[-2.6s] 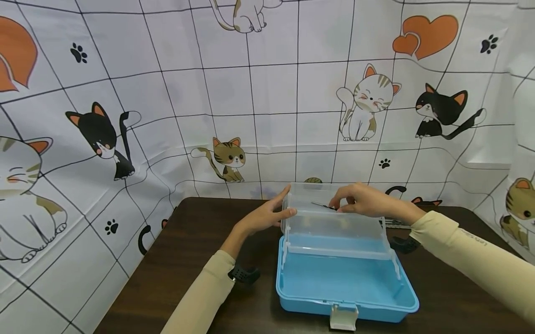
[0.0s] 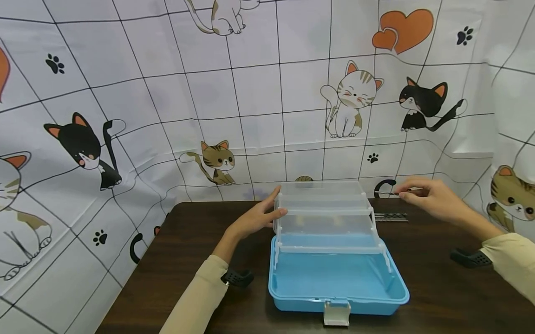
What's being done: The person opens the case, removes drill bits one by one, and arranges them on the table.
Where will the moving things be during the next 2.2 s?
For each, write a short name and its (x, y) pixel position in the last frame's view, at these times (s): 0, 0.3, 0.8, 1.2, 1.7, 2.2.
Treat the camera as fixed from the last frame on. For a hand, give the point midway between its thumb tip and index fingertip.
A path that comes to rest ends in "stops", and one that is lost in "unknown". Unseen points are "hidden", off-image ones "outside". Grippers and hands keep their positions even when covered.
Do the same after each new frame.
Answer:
thin metal drill bit: (387, 193) (394, 204) (388, 220) stops
right hand: (392, 194) (399, 206) (394, 220) stops

